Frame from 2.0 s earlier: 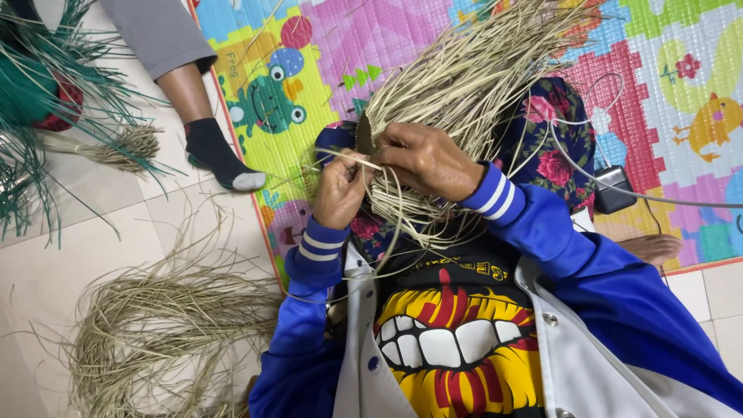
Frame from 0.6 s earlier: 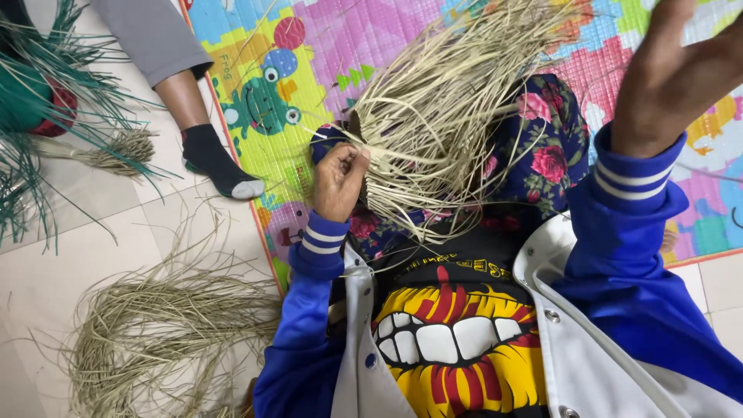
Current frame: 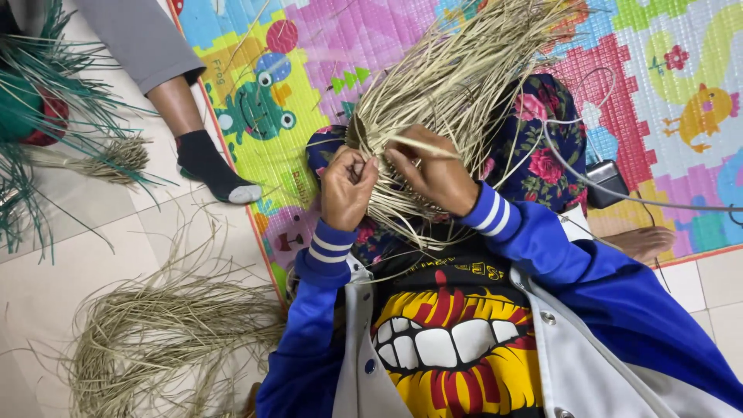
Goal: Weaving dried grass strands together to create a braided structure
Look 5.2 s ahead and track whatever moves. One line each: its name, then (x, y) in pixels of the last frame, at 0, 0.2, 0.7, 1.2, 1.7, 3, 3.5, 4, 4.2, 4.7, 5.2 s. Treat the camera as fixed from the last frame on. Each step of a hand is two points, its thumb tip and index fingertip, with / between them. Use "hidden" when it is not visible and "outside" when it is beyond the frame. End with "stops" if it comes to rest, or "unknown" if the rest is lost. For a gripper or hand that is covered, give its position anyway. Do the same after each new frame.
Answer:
partly woven dried grass basket with long loose strands: (420, 118) (421, 117) (420, 115) (426, 125) (410, 137) (404, 132) (407, 132) (407, 137) (408, 135) stops
left hand: (377, 160)/(366, 176) (383, 164)/(374, 176) (380, 152)/(372, 166) (363, 163)/(369, 181) (353, 187)/(355, 185) (354, 187)/(359, 186) (363, 188)/(365, 185) (361, 186)/(367, 184) (369, 184)/(370, 188) (360, 180)/(358, 178) (351, 172)/(350, 167)
right hand: (391, 154)/(392, 150) (379, 160)/(393, 148) (365, 198)/(368, 192) (291, 314)/(302, 312) (328, 227)/(328, 226) (365, 185)/(361, 183) (370, 185)/(371, 178) (377, 188)/(375, 188) (378, 184)/(374, 185) (364, 153)/(354, 130) (361, 180)/(351, 129)

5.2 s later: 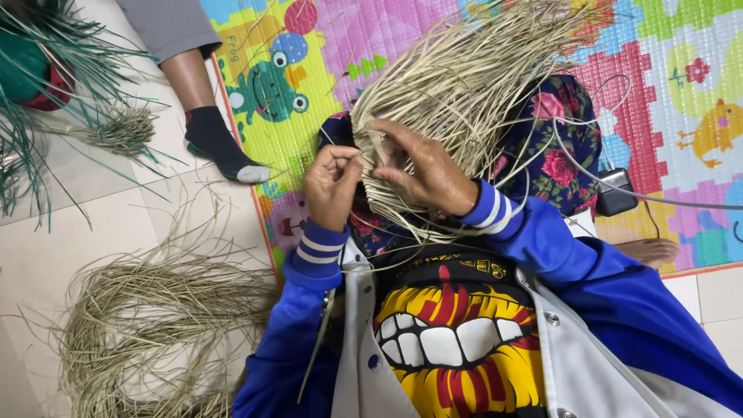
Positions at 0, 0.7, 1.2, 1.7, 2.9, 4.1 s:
partly woven dried grass basket with long loose strands: (423, 121) (426, 123) (431, 128) (432, 127) (436, 139) (432, 132)
left hand: (362, 161)/(361, 155) (378, 163)/(381, 172) (382, 166)/(376, 169) (381, 152)/(375, 158) (394, 176)/(396, 176) (386, 181)/(390, 173)
right hand: (374, 169)/(369, 115) (392, 173)/(399, 169) (435, 118)/(425, 129) (529, 75)/outside (338, 318)/(343, 308) (389, 191)/(405, 181)

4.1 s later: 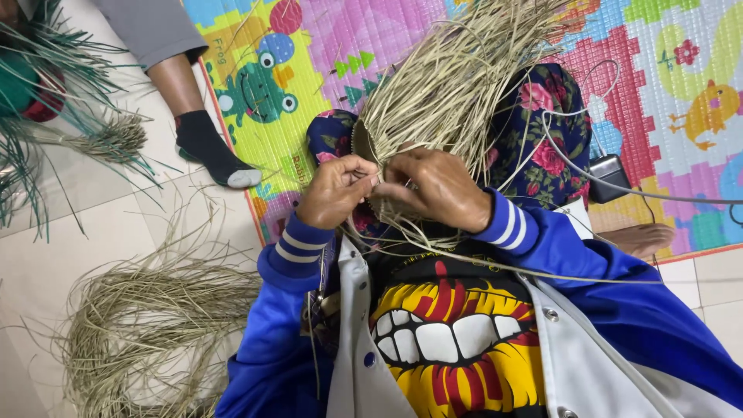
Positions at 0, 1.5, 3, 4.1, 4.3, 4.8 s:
left hand: (377, 182)/(381, 173) (366, 176)/(371, 175) (378, 181)/(380, 177) (364, 177)/(365, 175) (359, 170)/(358, 170) (362, 172)/(364, 176)
right hand: (379, 192)/(395, 181) (386, 203)/(388, 202) (386, 194)/(396, 191) (370, 144)/(377, 132) (368, 168)/(366, 148) (375, 173)/(375, 171)

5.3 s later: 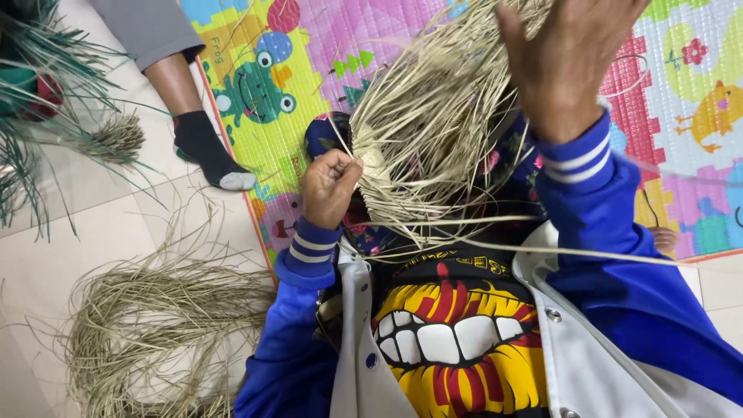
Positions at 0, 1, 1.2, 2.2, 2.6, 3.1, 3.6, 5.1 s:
left hand: (360, 164)/(356, 173) (373, 165)/(374, 173) (375, 165)/(377, 171) (366, 178)/(373, 179) (363, 181)/(369, 178) (372, 176)/(373, 177) (369, 170)/(371, 174) (362, 169)/(371, 172)

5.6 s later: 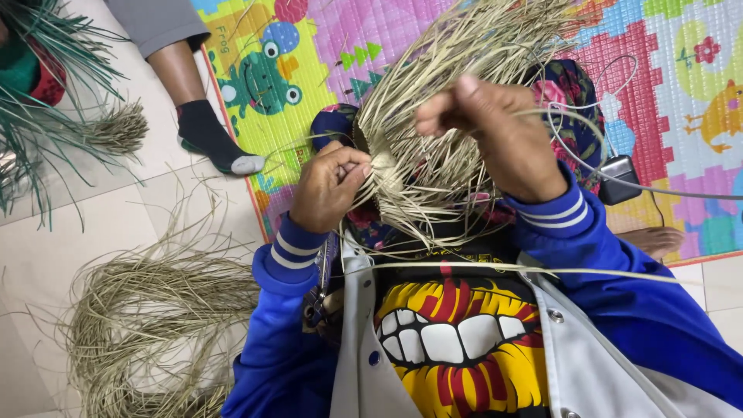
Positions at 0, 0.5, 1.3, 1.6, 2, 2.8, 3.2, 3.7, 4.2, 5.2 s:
partly woven dried grass basket with long loose strands: (423, 128) (420, 125) (419, 120) (412, 119) (407, 113) (429, 114) (419, 111) (411, 110) (411, 120) (409, 116)
left hand: (367, 169)/(371, 166) (356, 168)/(358, 166) (357, 164)/(360, 166) (362, 156)/(358, 152) (251, 227)/(238, 229) (373, 148)/(317, 86) (375, 162)/(360, 142) (248, 226)/(245, 222) (348, 170)/(349, 151) (337, 160)/(345, 158)
right hand: (465, 81)/(429, 113) (636, 6)/outside (371, 176)/(379, 172) (373, 183)/(387, 164) (389, 139)/(403, 139) (418, 193)/(465, 115) (408, 250)/(404, 198) (395, 148)/(399, 151) (377, 181)/(383, 182) (373, 160)/(376, 162)

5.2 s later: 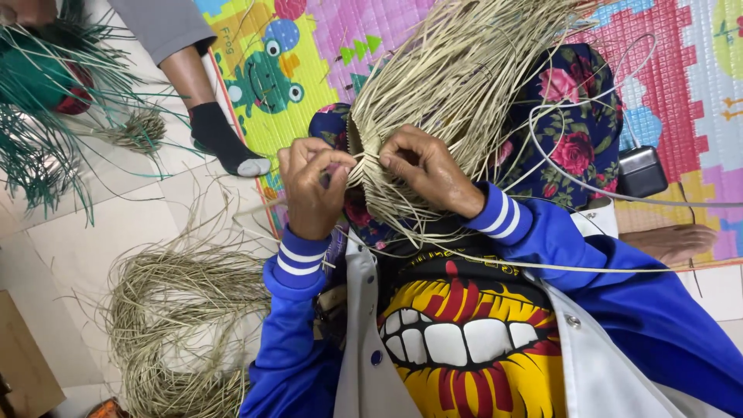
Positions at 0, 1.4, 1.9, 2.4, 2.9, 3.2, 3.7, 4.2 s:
left hand: (346, 163)/(353, 161) (362, 155)/(366, 143) (365, 157)/(371, 136) (366, 161)/(370, 137) (368, 160)/(375, 155) (371, 159)/(373, 154) (367, 156)/(369, 156) (369, 164)/(372, 158)
right hand: (384, 162)/(386, 164) (388, 157)/(394, 156) (385, 152)/(382, 141) (388, 157)/(381, 150) (387, 165)/(394, 162) stops

